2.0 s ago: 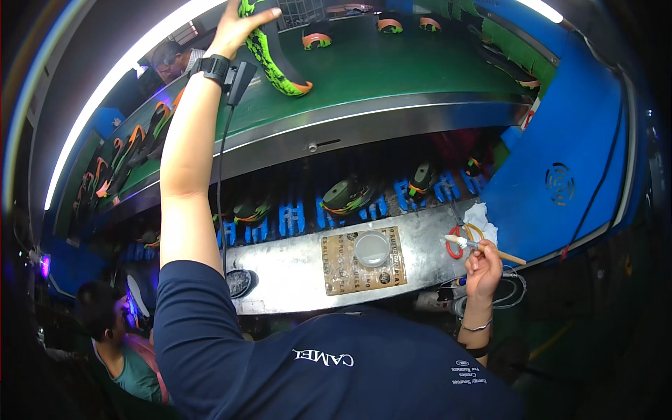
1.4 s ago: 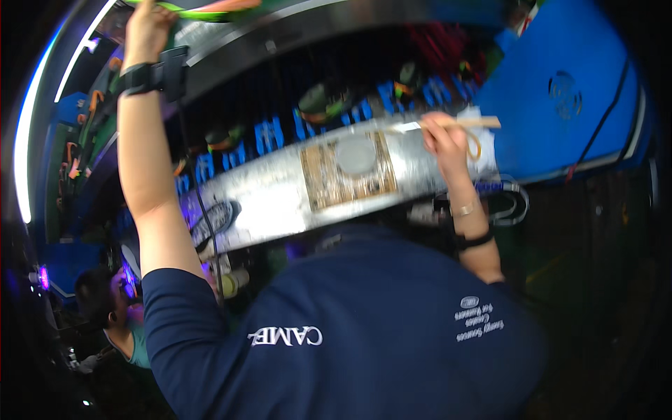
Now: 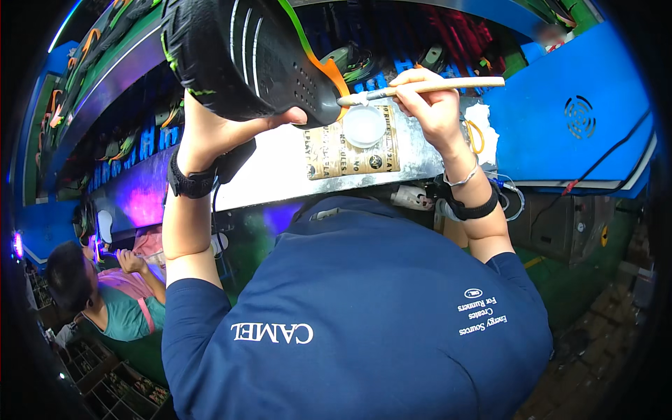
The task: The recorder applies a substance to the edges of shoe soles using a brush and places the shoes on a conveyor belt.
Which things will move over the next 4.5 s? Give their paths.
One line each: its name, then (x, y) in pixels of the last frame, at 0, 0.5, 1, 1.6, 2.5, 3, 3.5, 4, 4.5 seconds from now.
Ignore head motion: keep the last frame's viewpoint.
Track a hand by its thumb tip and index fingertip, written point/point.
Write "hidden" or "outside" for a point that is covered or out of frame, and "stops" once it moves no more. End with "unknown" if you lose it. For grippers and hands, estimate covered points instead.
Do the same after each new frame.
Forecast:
wooden-handled brush: (422, 88) (427, 85) (425, 57) (421, 64) (432, 36) (433, 32) (436, 70) (443, 109) (531, 111)
black sole with orange and green trim: (255, 63) (259, 57) (295, 66) (307, 64) (334, 73) (339, 70) (331, 78) (331, 75) (378, 35)
left hand: (290, 117)/(278, 77) (291, 101)/(265, 46) (285, 66)/(273, 30) (295, 64)/(283, 28) (345, 86)/(327, 34) (347, 85)/(329, 35) (338, 73)/(324, 35) (341, 61)/(327, 32) outside
right hand: (398, 90)/(394, 85) (406, 87)/(403, 82) (404, 63)/(399, 55) (383, 71)/(387, 64) (391, 37)/(396, 29) (395, 31)/(399, 20) (402, 71)/(402, 66) (412, 118)/(410, 113) (533, 111)/(531, 104)

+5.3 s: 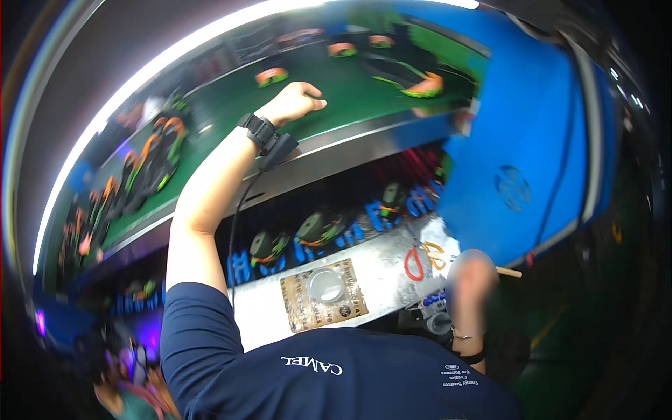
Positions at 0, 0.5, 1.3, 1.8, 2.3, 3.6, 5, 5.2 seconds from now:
wooden-handled brush: (491, 268) (422, 256) (374, 263) (347, 265) (352, 251) (317, 269) (301, 285) (299, 293)
black sole with orange and green trim: (163, 155) (167, 156) (218, 283) (229, 295) (220, 306) (234, 325) (245, 320) (247, 317)
left hand: (318, 102)/(311, 95) (173, 154)/(164, 151) (209, 279)/(221, 259) (202, 287)/(217, 276) (206, 285)/(226, 281) (222, 286)/(240, 287) (228, 278)/(249, 271) (231, 277)/(250, 271)
right hand: (475, 262)/(471, 260) (423, 253)/(420, 251) (356, 268)/(358, 267) (337, 272)/(339, 271) (331, 260)/(330, 256) (302, 274)/(300, 270) (286, 294)/(283, 292) (285, 303)/(281, 299)

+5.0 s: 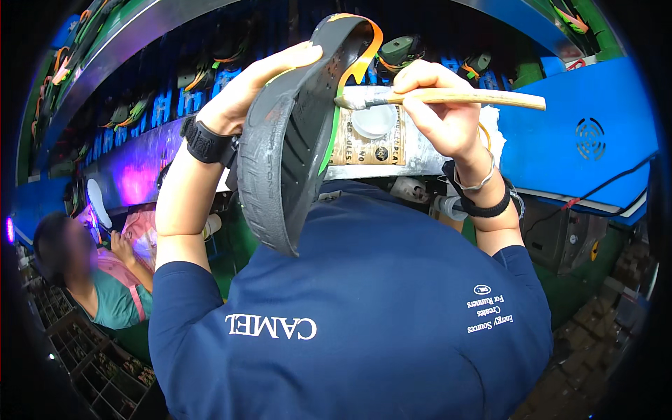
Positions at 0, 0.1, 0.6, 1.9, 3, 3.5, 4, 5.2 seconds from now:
wooden-handled brush: (441, 97) (441, 106) (434, 126) (533, 123) (520, 137) (497, 123) (469, 122) (411, 111)
black sole with orange and green trim: (297, 131) (299, 128) (303, 125) outside outside outside hidden hidden
black sole with orange and green trim: hidden hidden hidden hidden outside outside (351, 83) (234, 83)
right hand: (406, 101)/(401, 96) (407, 112)/(400, 105) (402, 143)/(389, 132) (538, 123)/(532, 117) (525, 135)/(518, 128) (500, 119)/(493, 114) (446, 112)/(454, 97) (395, 113)/(395, 113)

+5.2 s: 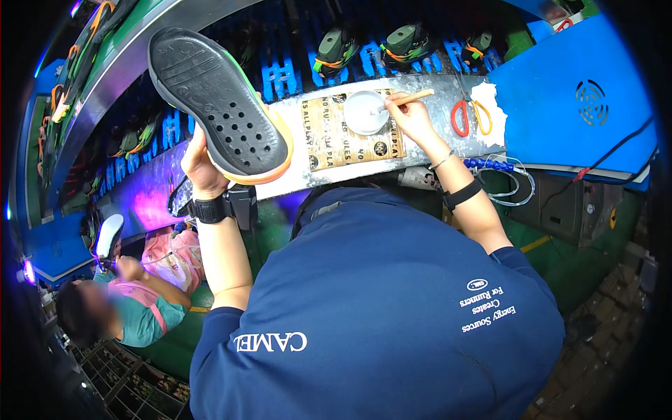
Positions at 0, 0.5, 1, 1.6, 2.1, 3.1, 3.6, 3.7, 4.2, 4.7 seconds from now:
wooden-handled brush: (402, 101) (414, 102) (410, 72) (416, 78) (412, 56) (419, 93) (424, 58) (428, 53) (446, 26) (460, 29)
black sole with orange and green trim: (218, 105) (231, 84) (247, 73) (261, 64) (282, 70) (293, 74) (308, 73) (312, 75) (326, 72) (337, 64)
left hand: (196, 129)/(219, 101) (211, 107)/(213, 72) (259, 109)/(221, 49) (263, 99)/(240, 52) (264, 86)/(237, 34) (270, 77)/(256, 29) (304, 89)/(278, 22) (312, 93)/(275, 13) (332, 108)/(300, 22) (348, 101)/(321, 24)
right hand: (387, 106)/(387, 106) (396, 105)/(396, 105) (380, 86)/(373, 76) (392, 89)/(385, 78) (378, 68)/(377, 56) (381, 109)/(375, 100) (379, 67)/(379, 59) (382, 61)/(380, 50) (400, 28)/(396, 12) (415, 27)/(413, 15)

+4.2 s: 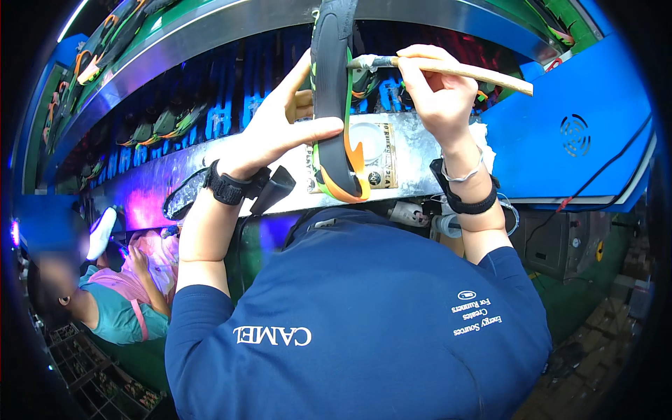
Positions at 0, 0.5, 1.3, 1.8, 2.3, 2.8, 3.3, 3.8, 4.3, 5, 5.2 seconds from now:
wooden-handled brush: (441, 66) (453, 69) (550, 193) (507, 129) (496, 156) (459, 129) (394, 129) (429, 112) (420, 90) (418, 105) (416, 115)
black sole with orange and green trim: (335, 100) (344, 95) outside stops
black sole with orange and green trim: hidden hidden outside outside outside outside (253, 143) hidden hidden hidden (286, 167)
left hand: (341, 128)/(321, 51) (354, 124)/(338, 55) outside outside outside outside (226, 117)/(269, 100) unknown
right hand: (403, 66)/(402, 52) (416, 66)/(416, 56) (546, 183)/(545, 177) (504, 124)/(501, 119) (494, 149)/(492, 142) (439, 125)/(439, 121) (381, 134)/(383, 133) (409, 115)/(406, 110) (390, 92)/(388, 84) (393, 106)/(391, 102) (391, 117)/(390, 115)

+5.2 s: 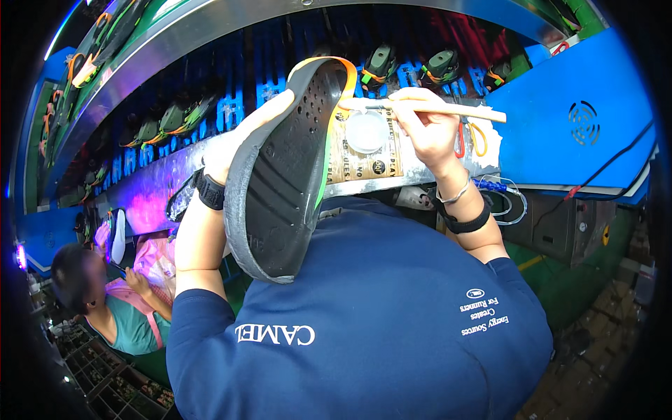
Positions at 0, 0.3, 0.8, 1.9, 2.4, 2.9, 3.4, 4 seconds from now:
wooden-handled brush: (422, 106) (429, 94) (429, 93) (410, 152) (442, 88) (479, 83) (530, 123) (525, 133)
black sole with orange and green trim: (286, 170) (289, 174) (291, 178) (298, 164) (289, 161) (328, 122) hidden outside
left hand: (269, 106)/(294, 102) (271, 116)/(292, 106) (292, 100)/(311, 105) (317, 91)/(333, 93) (317, 86)/(337, 89) (326, 40)/(345, 47) unknown
right hand: (395, 109)/(394, 106) (406, 98)/(403, 88) (400, 97)/(397, 88) (380, 175)/(369, 168) (428, 90)/(421, 81) (483, 88)/(472, 77) (530, 123)/(525, 115) (527, 132)/(522, 124)

